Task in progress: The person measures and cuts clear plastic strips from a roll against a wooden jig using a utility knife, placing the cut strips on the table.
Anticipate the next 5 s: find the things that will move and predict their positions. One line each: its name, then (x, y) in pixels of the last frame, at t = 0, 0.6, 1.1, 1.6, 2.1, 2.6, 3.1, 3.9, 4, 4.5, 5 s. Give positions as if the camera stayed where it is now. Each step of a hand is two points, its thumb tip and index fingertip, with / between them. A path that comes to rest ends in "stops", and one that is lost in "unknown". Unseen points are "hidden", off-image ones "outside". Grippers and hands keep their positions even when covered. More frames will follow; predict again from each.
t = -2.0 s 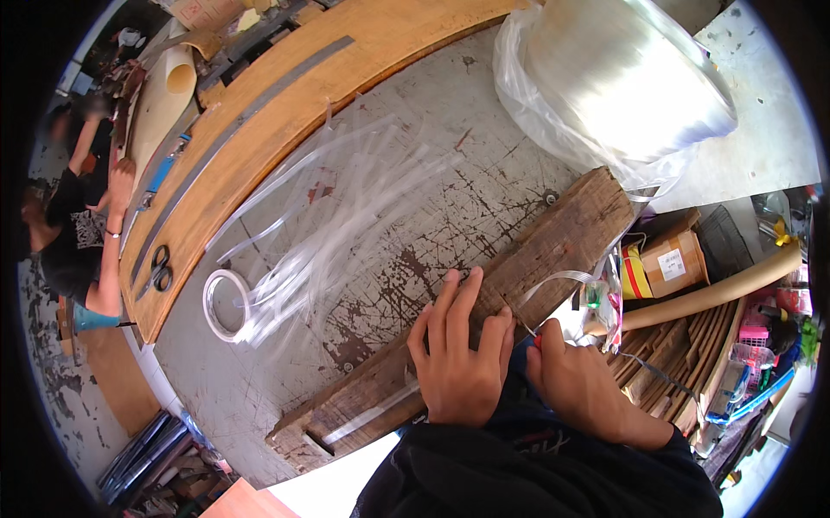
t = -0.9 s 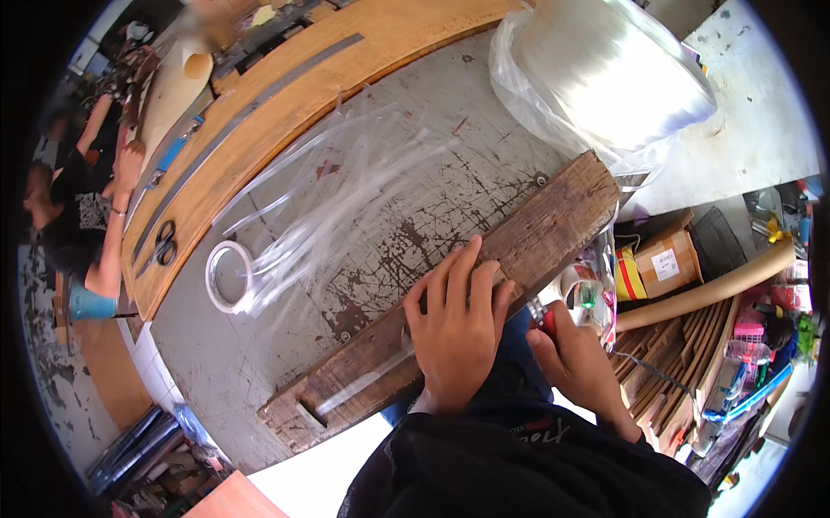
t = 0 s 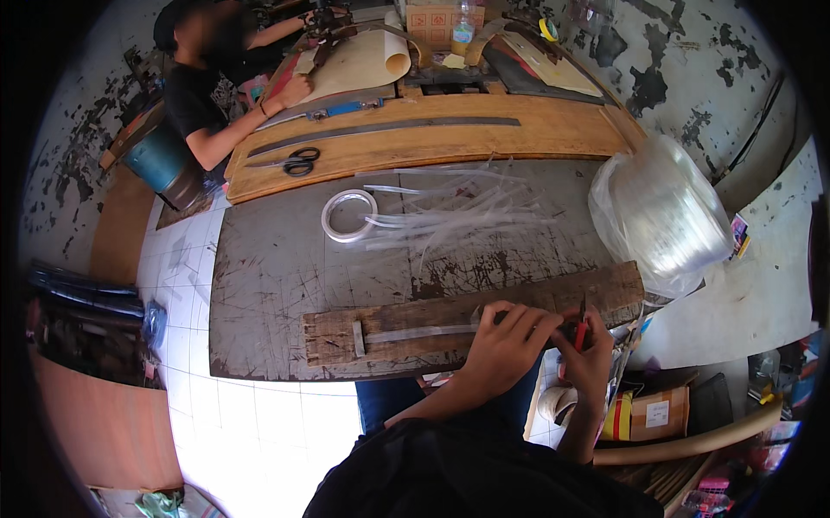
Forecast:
red utility knife: (580, 330) (590, 207) (545, 234) (561, 258) stops
short clear plastic strip: (454, 329) (489, 202) (464, 225) hidden hidden hidden hidden hidden hidden hidden hidden
long clear plastic strip from the roll: hidden hidden hidden (634, 337) (636, 343) (622, 211) (605, 271) (540, 402) (520, 415) (500, 399) (512, 364)
left hand: (540, 334)/(553, 318) (431, 322)/(430, 310) (437, 321)/(441, 312) (504, 368)/(505, 362) (513, 378)/(514, 373) (500, 386)/(503, 380) (500, 386)/(504, 368) (309, 383)/(326, 385) (271, 377)/(293, 381) (263, 395)/(279, 391) (396, 398)/(392, 400)
right hand: (552, 333)/(564, 318) (557, 190)/(573, 187) (549, 248)/(542, 227) (653, 302)/(657, 301) (661, 297)/(654, 298) (680, 92)/(664, 84) unknown

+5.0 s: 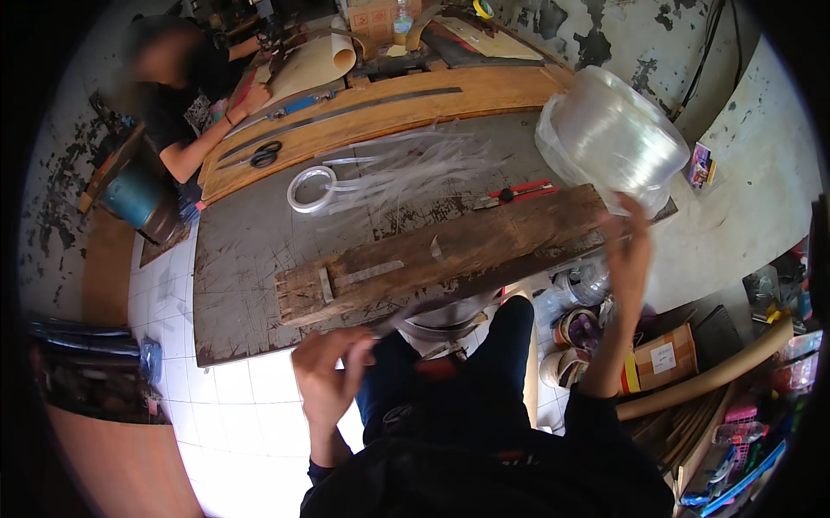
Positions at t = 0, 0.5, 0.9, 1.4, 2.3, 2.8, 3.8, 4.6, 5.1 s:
long clear plastic strip from the roll: (480, 285) (413, 294) (386, 279) (367, 287) (365, 284) (368, 283) (461, 257) stops
left hand: (367, 337)/(365, 342) (384, 318)/(372, 315) (358, 299)/(347, 295) (369, 302)/(354, 297) (352, 318)/(340, 312) (354, 317)/(344, 300) (333, 316)/(339, 312) (346, 305)/(348, 293) (346, 307)/(342, 298)
right hand: (606, 230)/(620, 208) (449, 279)/(440, 272) (426, 261)/(421, 242) (386, 287)/(369, 273) (384, 270)/(381, 267) (381, 270)/(380, 266) (561, 222)/(568, 217) stops

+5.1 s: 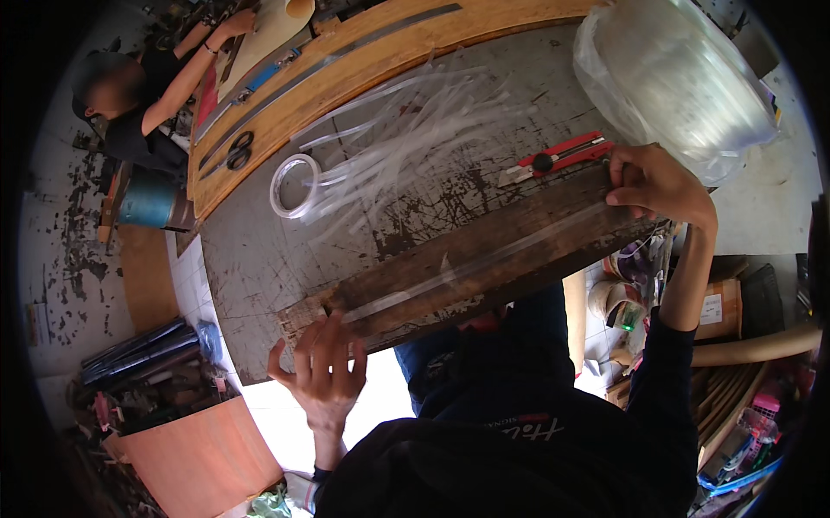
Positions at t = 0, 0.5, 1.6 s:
red utility knife: (555, 158) (555, 158) (671, 219)
left hand: (354, 335)/(347, 328) (549, 280)/(551, 239) (534, 267)/(547, 241)
right hand: (610, 198)/(625, 189) (610, 198)/(623, 187) (635, 225)/(658, 203)

